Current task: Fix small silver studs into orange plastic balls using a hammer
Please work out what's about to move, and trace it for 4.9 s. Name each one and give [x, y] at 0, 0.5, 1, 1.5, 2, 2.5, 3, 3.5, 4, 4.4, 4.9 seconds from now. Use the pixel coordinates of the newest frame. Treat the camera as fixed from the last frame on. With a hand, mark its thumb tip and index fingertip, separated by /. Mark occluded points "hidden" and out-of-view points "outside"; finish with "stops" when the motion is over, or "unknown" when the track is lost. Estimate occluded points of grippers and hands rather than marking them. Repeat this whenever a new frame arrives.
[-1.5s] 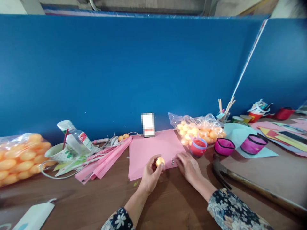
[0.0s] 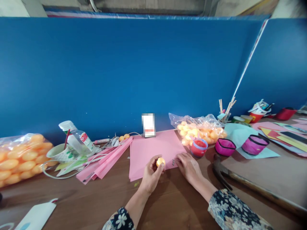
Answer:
orange plastic ball with silver studs: [161, 162] [161, 162] [161, 162] [160, 162] [160, 162] [161, 162] [160, 162] [161, 162] [162, 163] [162, 164] [156, 158]
left hand: [163, 163]/[162, 156] [164, 163]/[162, 156] [164, 163]/[162, 156] [164, 163]/[162, 157] [164, 164]/[162, 157] [164, 163]/[162, 157] [164, 163]/[163, 157] [164, 164]/[163, 157] [165, 165]/[163, 157] [167, 167]/[164, 158] [160, 161]/[156, 152]
right hand: [178, 160]/[177, 163] [177, 161]/[180, 162] [178, 162]/[180, 164] [179, 161]/[178, 164] [178, 159]/[175, 158] [180, 165]/[184, 162] [181, 161]/[182, 164] [179, 162]/[178, 161] [178, 161]/[177, 163] [179, 159]/[175, 158] [166, 151]/[163, 150]

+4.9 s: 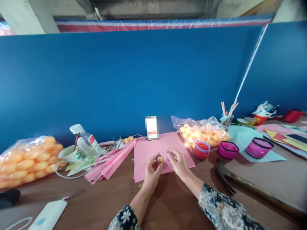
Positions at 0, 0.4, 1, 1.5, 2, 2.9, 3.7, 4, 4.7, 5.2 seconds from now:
right hand: [169, 153]/[166, 153] [166, 159]/[163, 159] [167, 159]/[162, 157] [166, 160]/[164, 158] stops

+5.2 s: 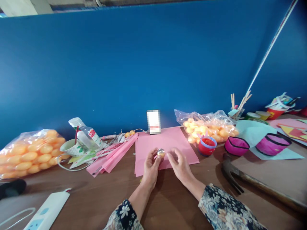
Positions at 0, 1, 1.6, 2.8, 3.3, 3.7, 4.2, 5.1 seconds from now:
left hand: [160, 156]/[158, 149] [160, 156]/[158, 148] [155, 153]/[158, 150] [154, 152]/[157, 150] [159, 155]/[158, 148] stops

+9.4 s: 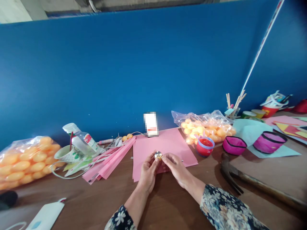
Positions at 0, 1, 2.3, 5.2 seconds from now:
right hand: [164, 157]/[162, 160] [163, 157]/[162, 160] [164, 158]/[164, 160] [157, 165]/[161, 155]

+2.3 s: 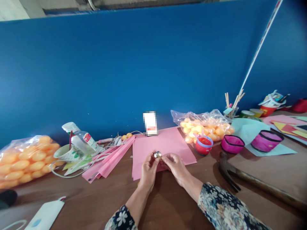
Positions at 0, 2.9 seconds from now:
right hand: [163, 157]/[163, 159] [156, 164]/[160, 154]

